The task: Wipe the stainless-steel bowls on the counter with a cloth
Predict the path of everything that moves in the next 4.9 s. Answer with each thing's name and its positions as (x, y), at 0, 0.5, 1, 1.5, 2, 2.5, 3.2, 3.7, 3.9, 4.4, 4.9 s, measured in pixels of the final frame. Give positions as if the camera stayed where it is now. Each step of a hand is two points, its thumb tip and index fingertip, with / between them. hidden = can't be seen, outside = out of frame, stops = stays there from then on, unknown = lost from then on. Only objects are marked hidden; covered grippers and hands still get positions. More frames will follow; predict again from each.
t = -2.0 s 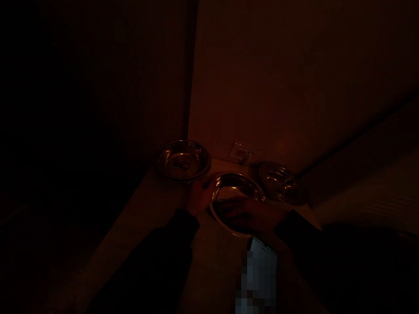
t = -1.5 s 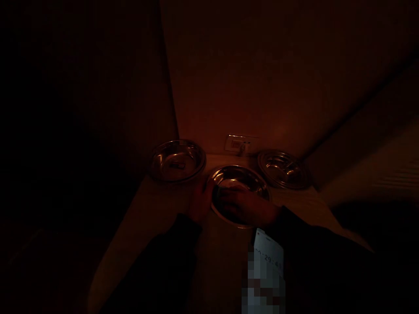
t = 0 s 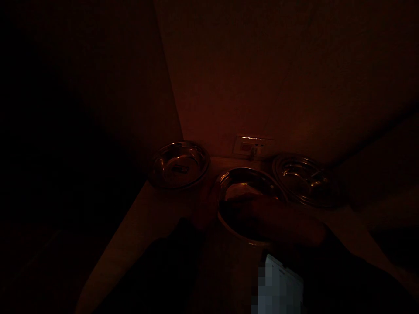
dark wiping cloth: (233, 201) (234, 202) (234, 211) (234, 213) (243, 206) (235, 201) (234, 208) (234, 211) (233, 214) (234, 214) (236, 205)

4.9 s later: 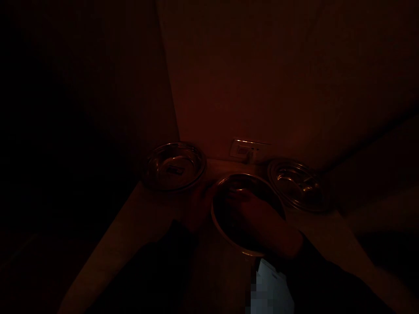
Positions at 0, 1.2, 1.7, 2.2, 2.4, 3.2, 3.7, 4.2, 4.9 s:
stainless-steel bowl: (248, 215) (247, 212) (246, 214) (244, 223) (243, 220) (238, 228) (241, 226) (243, 223) (244, 221)
dark wiping cloth: (232, 208) (228, 210) (226, 214) (224, 223) (226, 211) (221, 221) (226, 214) (234, 214) (239, 214)
right hand: (231, 209)/(223, 205) (230, 217)/(218, 220) (229, 220)/(215, 221) (228, 230)/(215, 236) (230, 212)/(220, 210) (222, 230)/(210, 227) (225, 222)/(215, 213) (239, 221)/(231, 204) (246, 213)/(231, 206)

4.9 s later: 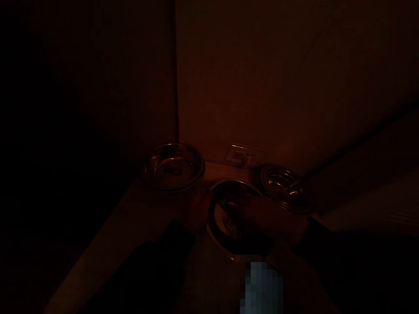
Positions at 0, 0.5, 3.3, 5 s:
dark wiping cloth: (234, 215) (237, 218) (233, 227) hidden
left hand: (213, 189)/(219, 182) (215, 189)/(222, 183) (221, 189)/(228, 185) (213, 190)/(219, 192)
right hand: (240, 214)/(226, 207) (244, 219)/(229, 209) (248, 246)/(236, 253) unknown

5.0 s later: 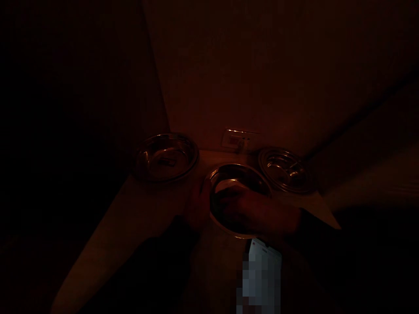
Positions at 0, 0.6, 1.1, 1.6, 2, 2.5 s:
dark wiping cloth: hidden hidden (222, 201) (223, 191) stops

